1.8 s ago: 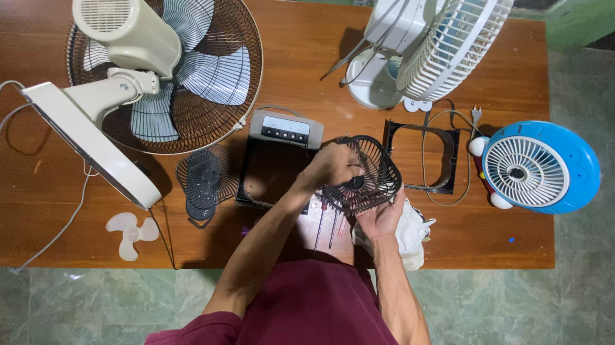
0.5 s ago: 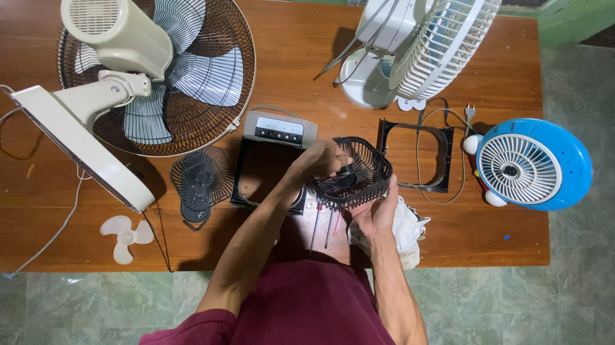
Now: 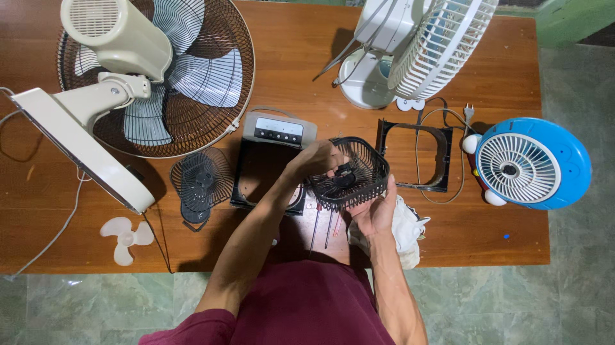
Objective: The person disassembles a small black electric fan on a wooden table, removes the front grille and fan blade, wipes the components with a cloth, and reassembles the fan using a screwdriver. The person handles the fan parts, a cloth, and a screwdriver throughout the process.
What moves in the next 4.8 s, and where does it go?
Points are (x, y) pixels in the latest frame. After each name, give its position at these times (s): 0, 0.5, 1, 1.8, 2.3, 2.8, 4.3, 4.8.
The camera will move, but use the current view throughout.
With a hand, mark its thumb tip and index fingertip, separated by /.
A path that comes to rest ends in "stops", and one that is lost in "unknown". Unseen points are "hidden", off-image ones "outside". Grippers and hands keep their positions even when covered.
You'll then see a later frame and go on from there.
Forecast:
left hand: (346, 159)/(332, 170) (337, 154)/(344, 162) (333, 150)/(345, 152) (332, 156)/(344, 161) (331, 155)/(340, 166) (331, 155)/(339, 165) (327, 158)/(334, 163) (329, 161)/(338, 164)
right hand: (392, 175)/(357, 164) (390, 176)/(363, 167) (380, 178)/(354, 175) (337, 183)/(340, 182) (339, 177)/(341, 179) stops

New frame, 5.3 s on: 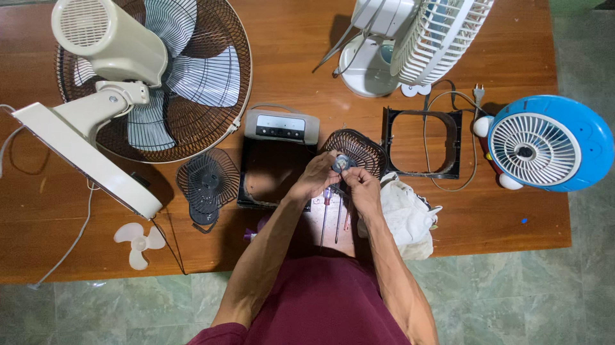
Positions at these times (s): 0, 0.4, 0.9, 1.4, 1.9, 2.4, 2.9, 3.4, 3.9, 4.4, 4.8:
black plastic fan grille with motor mount: (356, 156) (356, 156) (356, 156) (352, 163) (350, 162) (352, 165) (352, 169) (350, 172) stops
left hand: (329, 155)/(339, 158) (331, 152)/(338, 159) (327, 153)/(338, 157) (327, 152)/(340, 155) (328, 151)/(342, 154) (329, 156)/(341, 157) (334, 160)/(342, 159) (337, 172)/(345, 164) (336, 169)/(339, 162) (341, 171)/(343, 165) (348, 172)/(342, 163)
right hand: (345, 174)/(345, 173) (345, 177)/(344, 171) (349, 174)/(346, 170) (378, 171)/(389, 169) (377, 177)/(383, 175) (374, 179)/(376, 169) (364, 194)/(379, 174) (357, 201)/(377, 177) (353, 204)/(374, 178) (349, 206)/(370, 178) (357, 205)/(375, 179)

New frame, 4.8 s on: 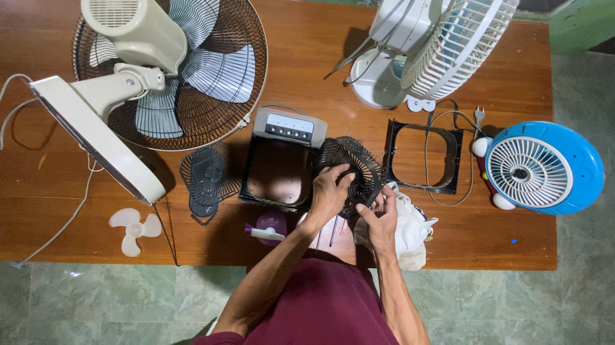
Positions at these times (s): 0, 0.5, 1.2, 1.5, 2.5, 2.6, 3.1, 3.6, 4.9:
black plastic fan grille with motor mount: (350, 174) (349, 176) (334, 178) (336, 174) (335, 169) (334, 166) (338, 168) (331, 170) (328, 172)
long screwdriver with purple and red handle: (318, 240) (318, 240) (318, 240) (318, 240) (318, 240) (318, 240) (318, 240) (322, 212) (129, 196)
left hand: (352, 175)/(347, 166) (352, 177)/(348, 169) (325, 175)/(332, 171) (301, 175)/(323, 167) (318, 171)/(325, 168) (317, 167)/(323, 166) (323, 167)/(329, 163) (319, 167)/(320, 169) (326, 166)/(327, 165)
right hand: (359, 207)/(377, 184) (360, 207)/(375, 184) (330, 213)/(350, 187) (325, 206)/(336, 180) (387, 195)/(386, 188) (374, 204)/(370, 198) (343, 209)/(342, 212) (339, 213)/(341, 219) (322, 183)/(320, 180)

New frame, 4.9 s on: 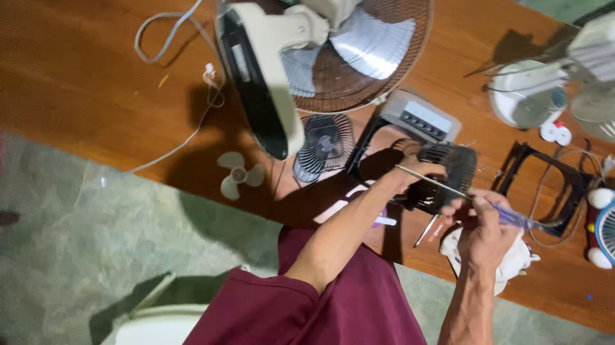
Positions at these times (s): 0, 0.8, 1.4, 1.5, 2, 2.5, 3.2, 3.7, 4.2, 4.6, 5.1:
black plastic fan grille with motor mount: (442, 178) (447, 170) (448, 172) (448, 170) (429, 169) (441, 170) (448, 174) (448, 174) (445, 173) (444, 172) (440, 171)
long screwdriver with purple and red handle: (468, 196) (286, 159) (288, 160) (291, 159) (433, 159) (577, 221) (573, 227) (555, 223) (551, 222) (557, 223) (517, 210)
left hand: (445, 172)/(444, 171) (431, 160)/(435, 149) (434, 160)/(435, 154) (434, 160)/(435, 155) (430, 160)/(431, 161) (429, 165)/(440, 157) (429, 165)/(445, 163) (431, 165)/(443, 165) (427, 165)/(439, 163) stops
right hand: (481, 199)/(475, 194) (354, 162)/(353, 154) (349, 174)/(344, 162) (352, 173)/(346, 161) (456, 180)/(456, 170) (538, 237)/(534, 231) (512, 245)/(507, 236) (494, 240)/(488, 231) (492, 240)/(487, 232) (497, 242)/(493, 234) (481, 230)/(473, 224)

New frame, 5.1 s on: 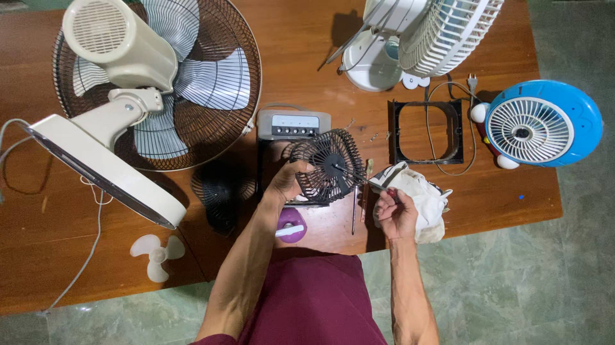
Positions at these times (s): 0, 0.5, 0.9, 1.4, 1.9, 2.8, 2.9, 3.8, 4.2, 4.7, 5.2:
black plastic fan grille with motor mount: (327, 166) (331, 171) (332, 171) (332, 172) (331, 170) (314, 151) (313, 151) (305, 151) (300, 150) (295, 150) (297, 145)
long screwdriver with purple and red handle: (370, 183) (368, 189) (366, 184) (370, 186) (363, 186) (349, 186) (349, 185) (343, 184) (343, 190) (345, 198) (343, 199)
left hand: (308, 167)/(324, 156) (314, 172)/(326, 162) (317, 172)/(326, 163) (317, 172)/(325, 161) (317, 173)/(324, 163) (286, 156)/(289, 156) (285, 156)/(291, 155) (278, 159)/(288, 148) (274, 159)/(286, 146) (271, 157)/(285, 142) (273, 153)/(284, 141)
right hand: (402, 193)/(392, 191) (389, 190)/(380, 191) (389, 186)/(373, 195) (373, 186)/(378, 194) (371, 179)/(370, 177) (355, 182)/(353, 179) (353, 180)/(351, 175) (349, 193)/(346, 181) (349, 199)/(354, 196) (355, 192)/(355, 183) (354, 192)/(356, 182)

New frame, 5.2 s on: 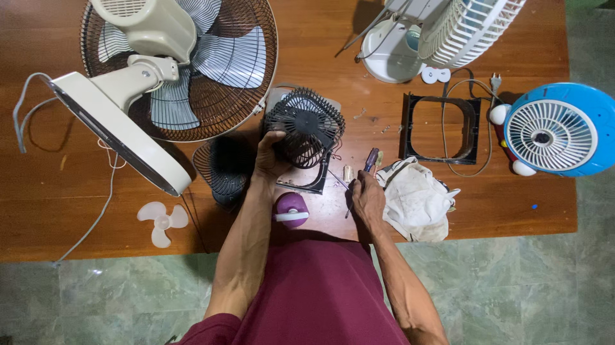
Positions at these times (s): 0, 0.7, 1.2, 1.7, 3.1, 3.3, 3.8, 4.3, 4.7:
black plastic fan grille with motor mount: (305, 127) (299, 126) (307, 127) (306, 124) (328, 135) (325, 134) (335, 142) stops
long screwdriver with purple and red handle: (347, 188) (362, 193) (362, 193) (362, 193) (362, 193) (362, 193) (362, 193) hidden hidden
black fan housing with grey control panel: (298, 142) (298, 142) (299, 138) (303, 132) (306, 118) (305, 117) (300, 122) stops
left hand: (280, 132)/(293, 122) (278, 128)/(285, 126) (283, 131)/(298, 123) (282, 123)/(297, 115) (306, 139)/(314, 131) (307, 137)/(318, 130) (326, 153)/(331, 141) (332, 160)/(335, 150) (333, 159)/(336, 150)
right hand: (359, 181)/(361, 172) (336, 173)/(346, 168) (324, 179)/(324, 176) (328, 172)/(328, 169) (344, 125)/(345, 120) (346, 129)/(348, 122) (358, 153)/(358, 153) (351, 152)/(356, 151) (350, 153)/(355, 151)

